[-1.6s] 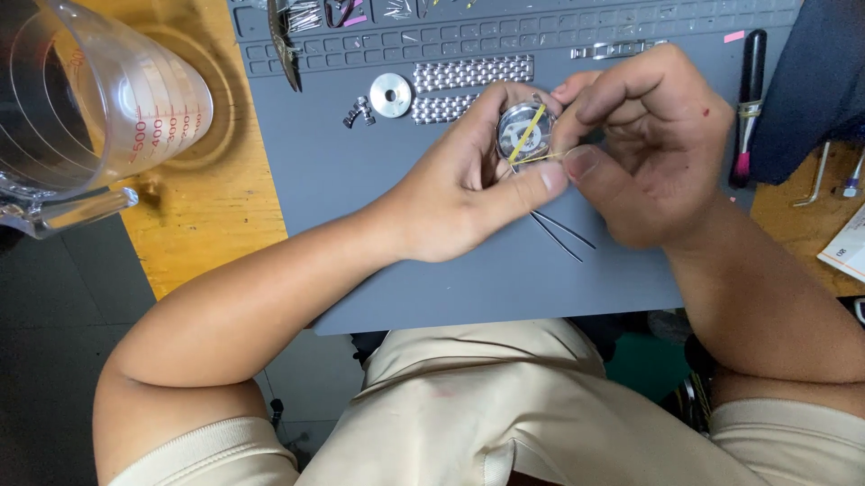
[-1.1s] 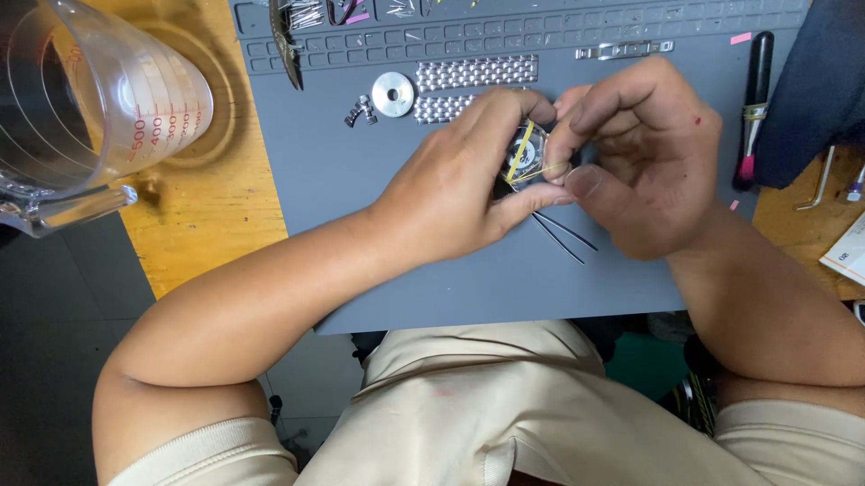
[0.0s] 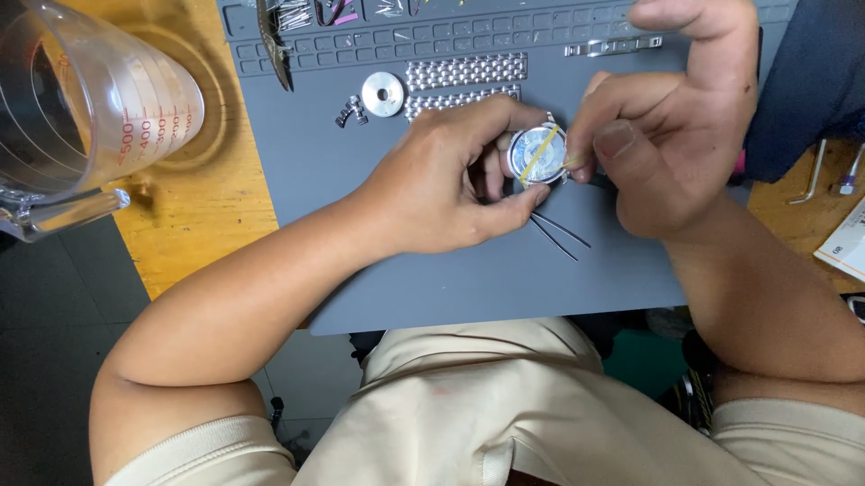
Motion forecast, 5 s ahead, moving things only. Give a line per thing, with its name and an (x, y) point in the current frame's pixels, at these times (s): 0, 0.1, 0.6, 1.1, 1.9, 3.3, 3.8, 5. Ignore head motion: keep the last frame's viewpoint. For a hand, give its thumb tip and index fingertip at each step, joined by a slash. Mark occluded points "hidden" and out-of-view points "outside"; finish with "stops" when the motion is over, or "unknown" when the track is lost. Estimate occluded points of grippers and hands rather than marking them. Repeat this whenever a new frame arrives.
round steel watch case: (538, 155) (536, 155) (545, 162) (556, 191) (555, 187) (537, 118) (553, 117) (569, 108)
yellow rubber band: (538, 155) (538, 155) (546, 161) (557, 189) (556, 185) (534, 119) (554, 117) (571, 111)
left hand: (538, 195)/(544, 136) (536, 196)/(543, 137) (541, 198)/(557, 147) (541, 221)/(581, 166) (534, 217)/(581, 151) (536, 156)/(543, 79) (533, 163)/(541, 81) (544, 151)/(523, 132)
right hand: (611, 124)/(641, 36) (604, 130)/(651, 32) (627, 101)/outside (627, 76)/outside (607, 66)/outside (588, 110)/(597, 60) (572, 116)/(582, 82) (584, 125)/(623, 100)

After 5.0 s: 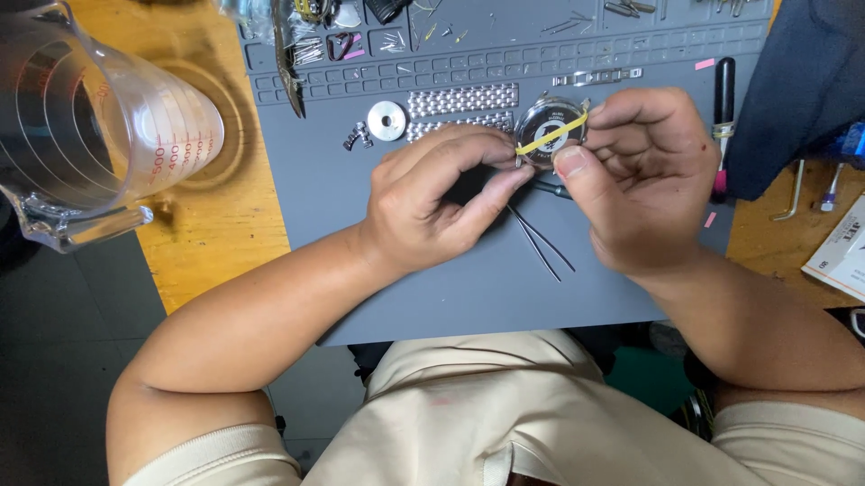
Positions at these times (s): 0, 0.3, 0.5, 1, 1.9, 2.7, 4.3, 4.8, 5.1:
round steel watch case: (550, 132) (554, 140) (545, 136) (541, 142) (537, 140) (517, 157) (511, 178) (501, 141) (500, 139)
yellow rubber band: (551, 135) (554, 145) (545, 137) (541, 140) (537, 140) (516, 160) (506, 185) (510, 140) (509, 138)
left hand: (526, 170)/(507, 154) (517, 164)/(508, 156) (512, 166)/(505, 144) (507, 167)/(498, 150) (500, 149)/(503, 134) (519, 165)/(526, 155) (510, 193)/(515, 179) (481, 141)/(508, 132) (480, 141)/(506, 132)
right hand: (566, 147)/(600, 125) (555, 161)/(604, 114) (570, 149)/(570, 103) (583, 137)/(575, 116) (585, 137)/(575, 126) (543, 164)/(548, 156) unknown

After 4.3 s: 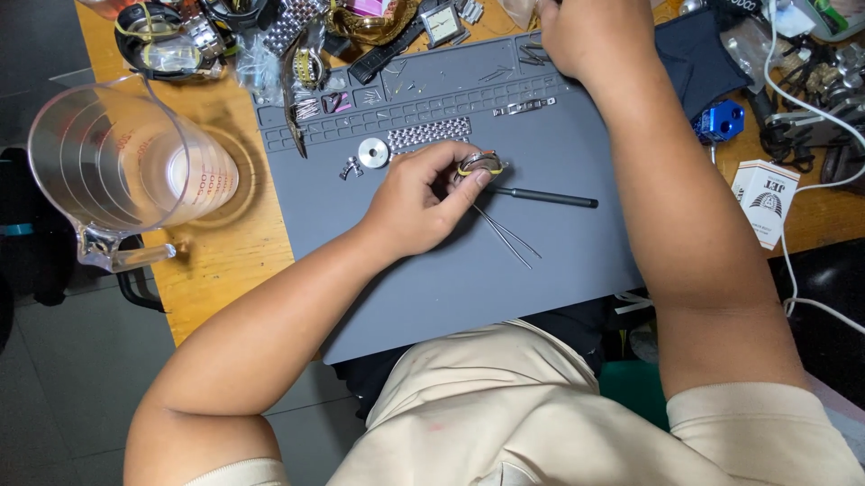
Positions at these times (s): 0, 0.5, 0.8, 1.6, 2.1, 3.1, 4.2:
round steel watch case: (481, 166) (469, 144) (468, 143) (475, 149) (476, 146) (461, 138) (462, 131)
yellow rubber band: (478, 171) (476, 143) (475, 142) (472, 155) (467, 150) (473, 142) (468, 130)
yellow rubber band: hidden hidden hidden (489, 128) (493, 141) (472, 145) (462, 139)
left hand: (483, 175)/(484, 168) (456, 144)/(473, 139) (455, 145)/(471, 139) (480, 156)/(482, 142) (483, 154)/(487, 120) (461, 141)/(463, 116) (452, 133)/(458, 121)

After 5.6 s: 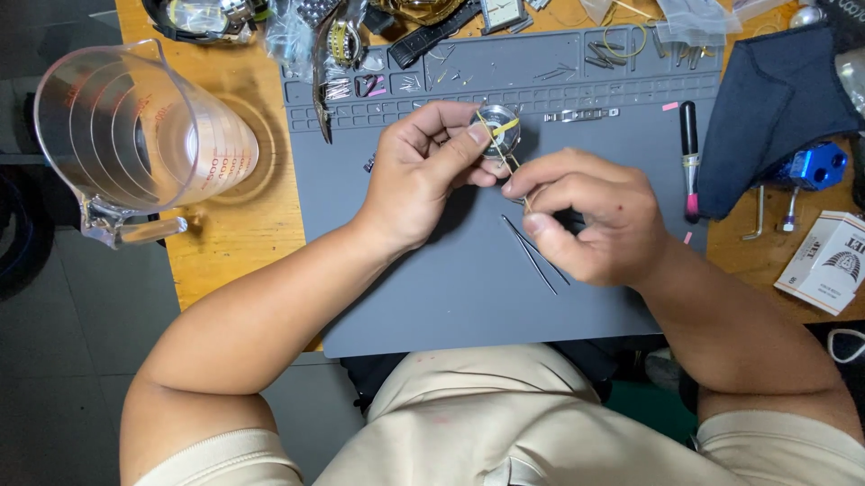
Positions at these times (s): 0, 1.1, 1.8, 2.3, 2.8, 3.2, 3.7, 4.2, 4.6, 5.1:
left hand: (479, 130)/(490, 120) (484, 132)/(500, 111) (476, 123)/(482, 113) (474, 122)/(484, 104) (479, 129)/(488, 95) (485, 137)/(485, 93) (486, 138)/(498, 107) (471, 120)/(476, 92) stops
right hand: (525, 204)/(535, 225) (544, 188)/(544, 206) (528, 194)/(526, 207) (527, 191)/(530, 206) (524, 191)/(527, 204) (520, 191)/(523, 203) (521, 191)/(525, 204) (521, 199)/(533, 213) (524, 190)/(537, 206) (523, 186)/(537, 203)

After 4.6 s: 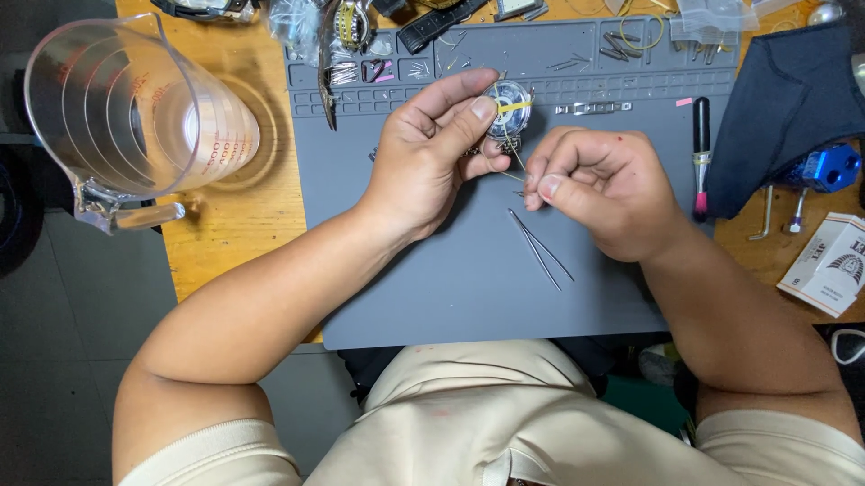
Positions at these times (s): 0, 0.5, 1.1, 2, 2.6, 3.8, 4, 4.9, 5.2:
round steel watch case: (507, 108) (507, 110) (542, 167) (549, 199) (551, 200) (525, 151) (520, 138) (541, 178) (546, 213)
yellow rubber band: (514, 107) (513, 107) (545, 170) (554, 206) (553, 208) (535, 152) (529, 137) (544, 181) (550, 220)
yellow rubber band: (514, 151) (513, 149) (531, 175) (547, 195) (559, 174) (522, 162) (517, 162) (530, 178) (552, 201)
left hand: (486, 110)/(494, 80) (486, 112)/(492, 78) (518, 159)/(538, 130) (537, 191)/(557, 172) (538, 194)/(557, 181) (516, 145)/(518, 126) (509, 130)/(511, 113) (524, 165)/(545, 147) (542, 204)/(555, 197)
right hand: (540, 185)/(553, 202) (538, 181)/(552, 198) (568, 166)/(578, 186) (581, 154)/(585, 175) (574, 149)/(576, 164) (532, 188)/(532, 199) (521, 191)/(518, 195) (558, 189)/(554, 159) (580, 182)/(581, 146)

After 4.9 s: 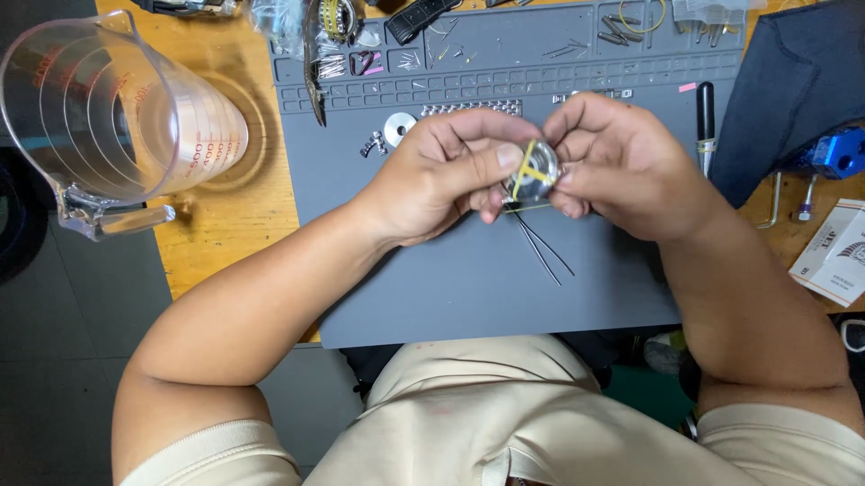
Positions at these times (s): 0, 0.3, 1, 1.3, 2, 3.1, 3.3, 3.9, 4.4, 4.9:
round steel watch case: (532, 173) (539, 208) (520, 181) (519, 182) (521, 155) (496, 109) (505, 117) (511, 145) (498, 111) (480, 86)
yellow rubber band: (537, 175) (543, 216) (531, 188) (531, 190) hidden (502, 106) (510, 117) (513, 147) (500, 110) (481, 85)
yellow rubber band: (522, 173) (546, 196) (534, 169) (537, 169) (526, 160) (493, 130) (499, 134) (497, 162) (488, 136) (476, 121)
left hand: (514, 159)/(537, 139) (535, 200)/(549, 191) (522, 177)/(537, 161) (517, 180)/(533, 167) (510, 160)/(528, 141) (477, 102)/(490, 78) (482, 112)/(503, 87) (489, 134)/(517, 113) (471, 103)/(486, 77) (457, 85)/(473, 57)
right hand: (552, 183)/(548, 151) (575, 175)/(575, 137) (561, 174)/(563, 162) (564, 177)/(561, 168) (547, 185)/(553, 166) (510, 170)/(506, 174) (513, 169)/(521, 160) (526, 200)/(527, 189) (499, 216)/(486, 206) (519, 211)/(503, 144)

